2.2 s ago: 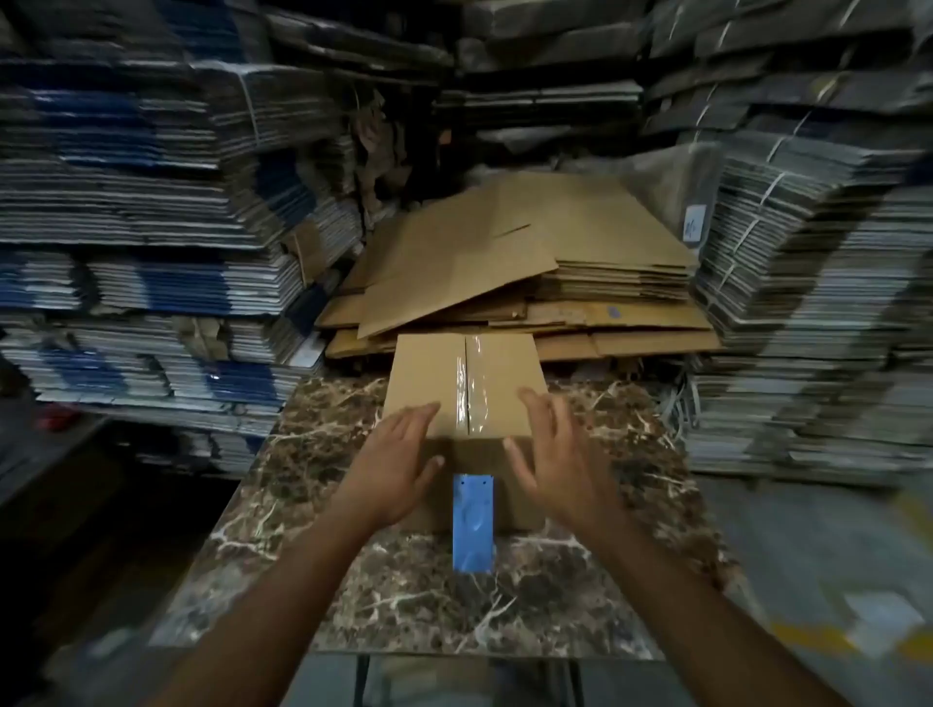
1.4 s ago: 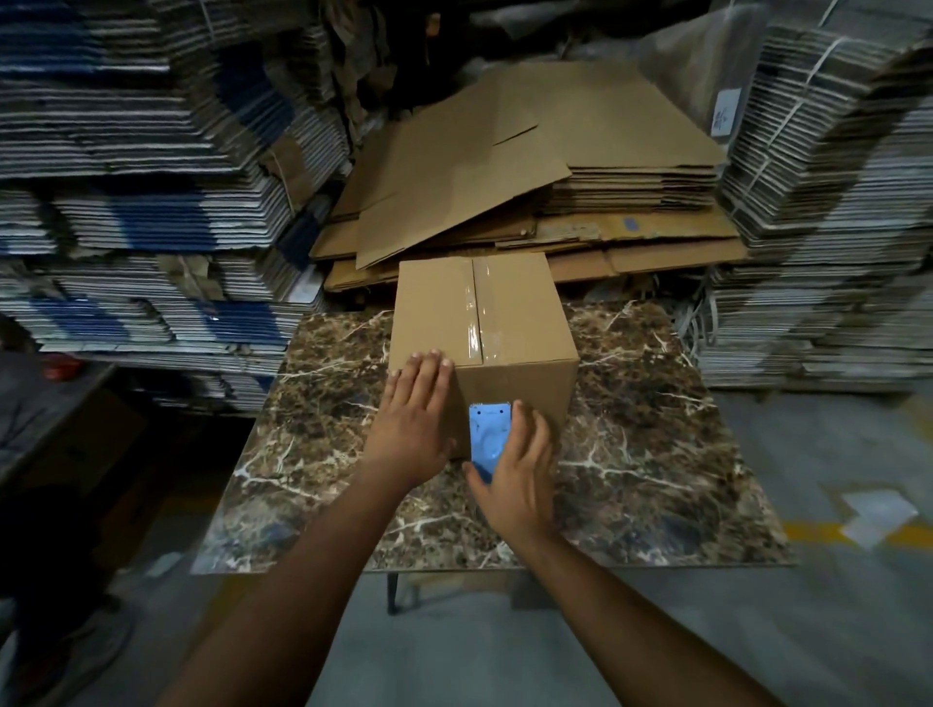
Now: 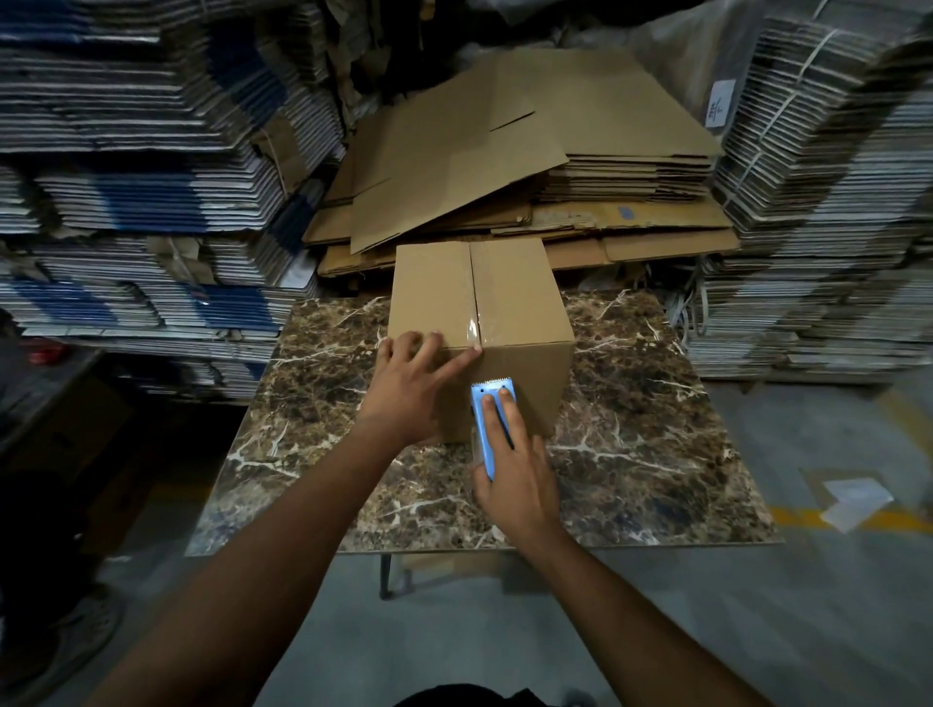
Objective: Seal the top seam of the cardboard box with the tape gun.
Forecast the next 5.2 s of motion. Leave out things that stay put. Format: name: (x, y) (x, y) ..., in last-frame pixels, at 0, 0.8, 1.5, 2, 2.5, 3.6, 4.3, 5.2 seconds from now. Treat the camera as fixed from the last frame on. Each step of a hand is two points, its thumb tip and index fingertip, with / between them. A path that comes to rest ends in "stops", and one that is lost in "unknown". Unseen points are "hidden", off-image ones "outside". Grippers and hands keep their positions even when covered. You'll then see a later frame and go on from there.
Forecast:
blue tape gun with clear tape roll: (497, 427) (490, 411) (493, 436) (497, 428) (491, 438) (485, 407) (483, 409) (493, 463)
left hand: (432, 422)/(471, 348) (433, 401)/(478, 348) (427, 403)/(477, 350) (431, 408)/(478, 346) (427, 416)/(476, 351) (435, 415)/(478, 348) (435, 417)/(480, 351) (446, 416)/(482, 353)
right hand: (481, 466)/(492, 397) (471, 450)/(482, 379) (476, 479)/(492, 415) (486, 480)/(494, 405) (472, 490)/(488, 411) (469, 439)/(483, 385) (475, 428)/(489, 404) (481, 507)/(487, 443)

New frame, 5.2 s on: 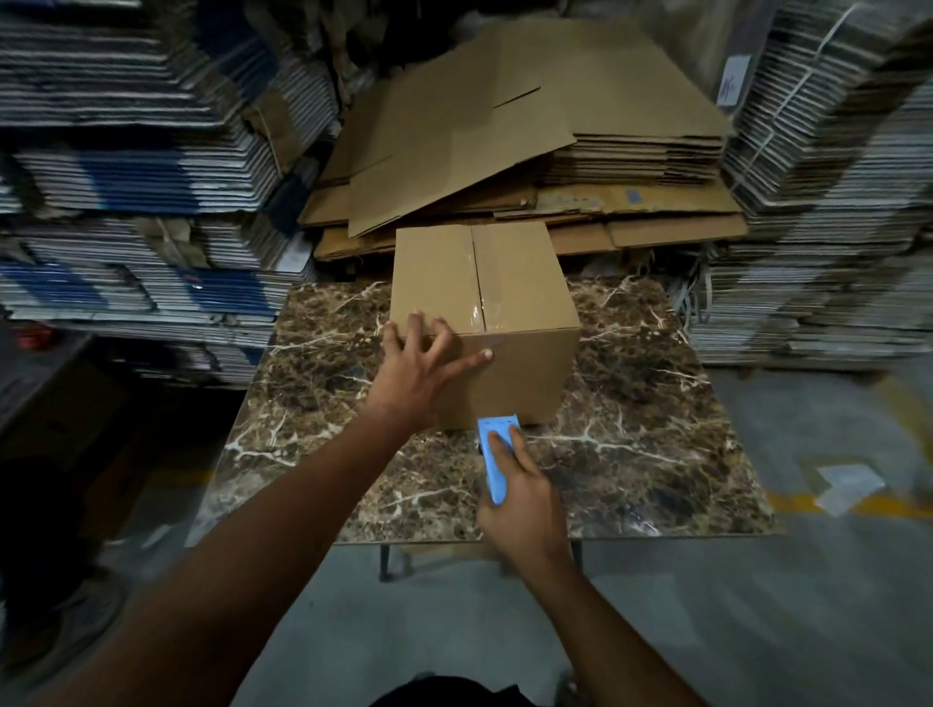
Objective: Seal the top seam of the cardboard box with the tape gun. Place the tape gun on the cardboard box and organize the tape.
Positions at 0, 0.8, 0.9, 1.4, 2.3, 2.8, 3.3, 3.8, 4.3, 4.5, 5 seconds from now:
blue tape gun with clear tape roll: (499, 458) (541, 423) (545, 427) (561, 415) (458, 285) (466, 286) (473, 283) (473, 272) (464, 251) (456, 263) (455, 269)
left hand: (449, 408)/(487, 344) (474, 404)/(513, 342) (469, 405)/(514, 349) (472, 408)/(506, 342) (431, 286)/(442, 274) (438, 258)/(442, 245) (488, 311)/(452, 283) (439, 290)/(443, 266) (422, 279)/(431, 261) (411, 282)/(422, 263) (449, 310)/(435, 291)
right hand: (485, 502)/(491, 437) (522, 462)/(536, 401) (527, 465)/(541, 405) (546, 452)/(560, 389) (466, 290)/(472, 251) (479, 261)/(501, 264) (512, 237)/(519, 268) (524, 290)/(525, 276) (518, 286)/(524, 247) (504, 308)/(504, 280) (484, 329)/(487, 270)

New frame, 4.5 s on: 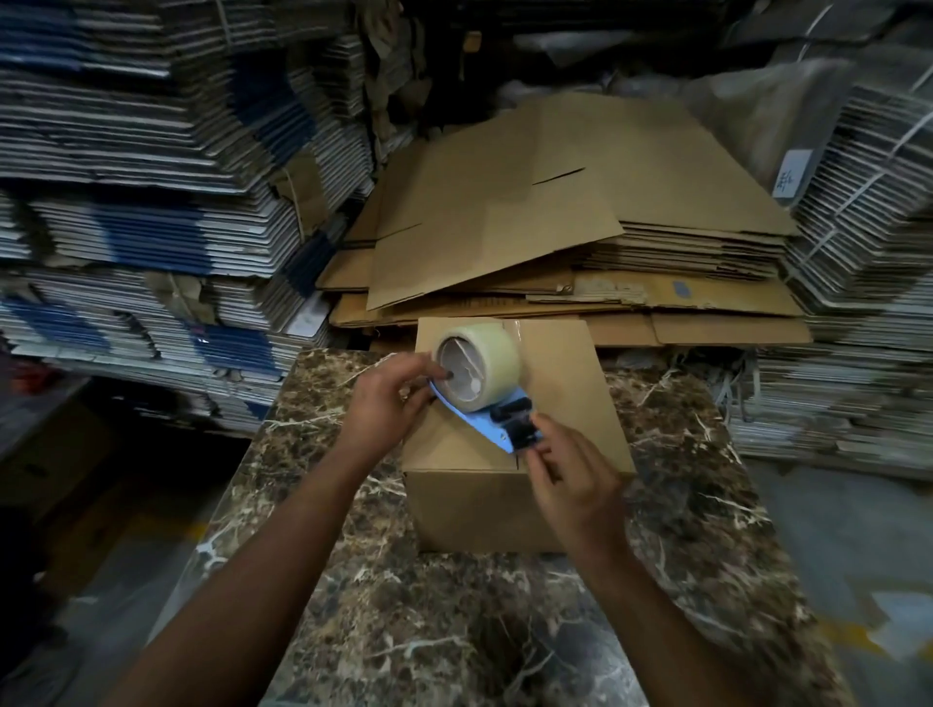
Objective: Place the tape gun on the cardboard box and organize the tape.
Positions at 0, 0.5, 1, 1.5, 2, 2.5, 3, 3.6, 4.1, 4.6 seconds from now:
blue tape gun with clear tape roll: (484, 383) (482, 393) (485, 400) (485, 398) (484, 400) stops
left hand: (429, 396)/(443, 376) (472, 450)/(457, 420) (478, 465)/(454, 418) (465, 464)/(462, 440) (463, 465)/(465, 455) (467, 469)/(468, 464) (474, 475)/(473, 477) (482, 487)/(482, 486) (470, 479)/(467, 468) (468, 489)/(470, 485)
right hand: (538, 447)/(542, 415) (512, 470)/(521, 398) (506, 444)/(510, 409) (511, 455)/(506, 449) (515, 464)/(509, 460) (511, 470)/(508, 467) (509, 471)/(511, 474) (501, 483)/(502, 489) (510, 476)/(507, 472) (516, 482)/(520, 456)

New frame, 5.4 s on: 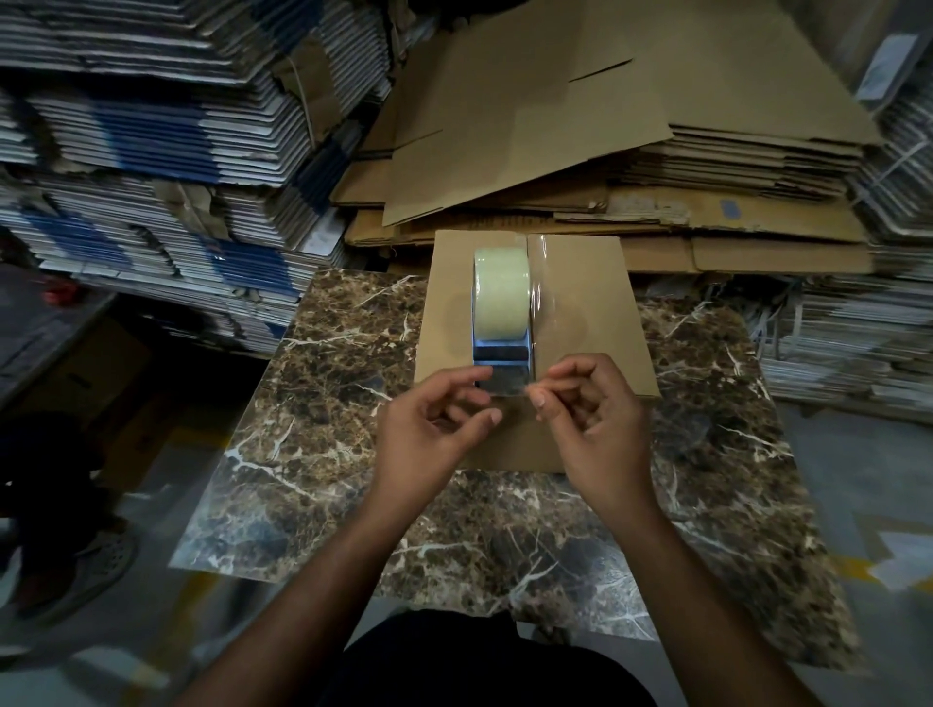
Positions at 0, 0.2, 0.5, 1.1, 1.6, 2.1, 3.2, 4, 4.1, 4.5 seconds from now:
left hand: (494, 413)/(485, 369) (481, 394)/(482, 381) (482, 394)/(485, 387) (485, 404)/(486, 402) (481, 410)/(479, 404) (480, 411)/(478, 403) (501, 420)/(468, 382) (501, 412)/(470, 375) stops
right hand: (534, 392)/(552, 374) (539, 389)/(554, 374) (534, 389)/(555, 368) (524, 399)/(558, 389) (529, 406)/(568, 387) (516, 397)/(532, 393) (514, 409)/(532, 396) (513, 408)/(539, 382) (512, 407)/(541, 379) (513, 403)/(563, 356)

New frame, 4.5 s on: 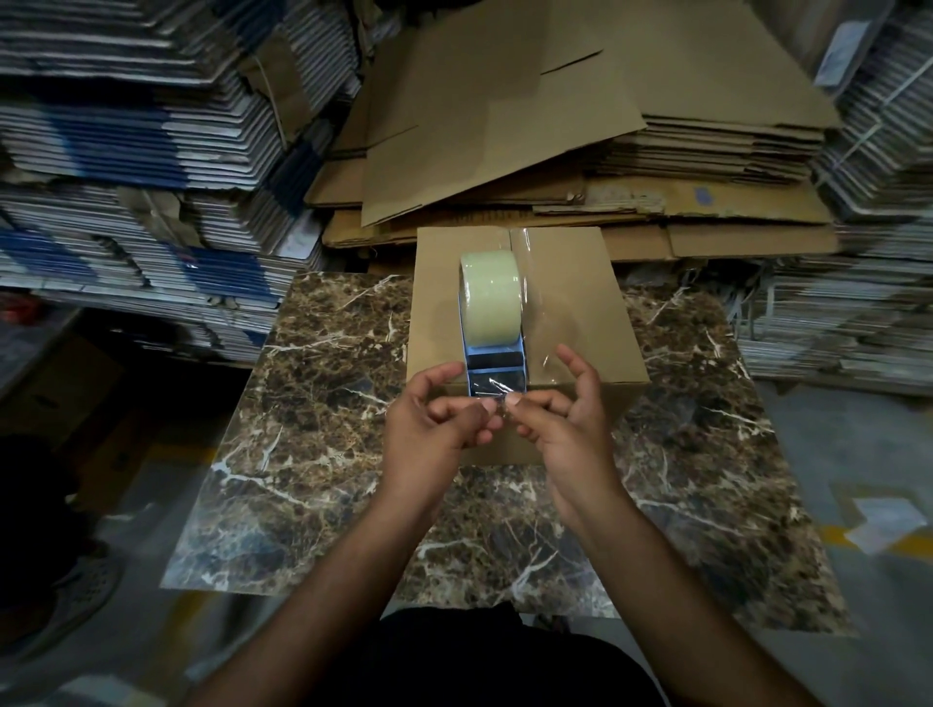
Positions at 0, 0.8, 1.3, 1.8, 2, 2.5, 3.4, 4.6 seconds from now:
blue tape gun with clear tape roll: (493, 322) (491, 326) (446, 328) (447, 326) (439, 325) (412, 336) (294, 395) (311, 381)
left hand: (494, 406)/(466, 369) (459, 424)/(440, 392) (461, 385)/(414, 378) (386, 384)/(407, 384) (367, 357)/(395, 354) (356, 321)/(389, 343) (271, 415)/(285, 399) (284, 445)/(304, 405)
right hand: (508, 398)/(554, 347) (522, 352)/(518, 310) (460, 386)/(480, 299) (478, 350)/(479, 291) (476, 346)/(469, 320) (421, 326)/(418, 318) (304, 408)/(304, 385) (317, 446)/(317, 399)

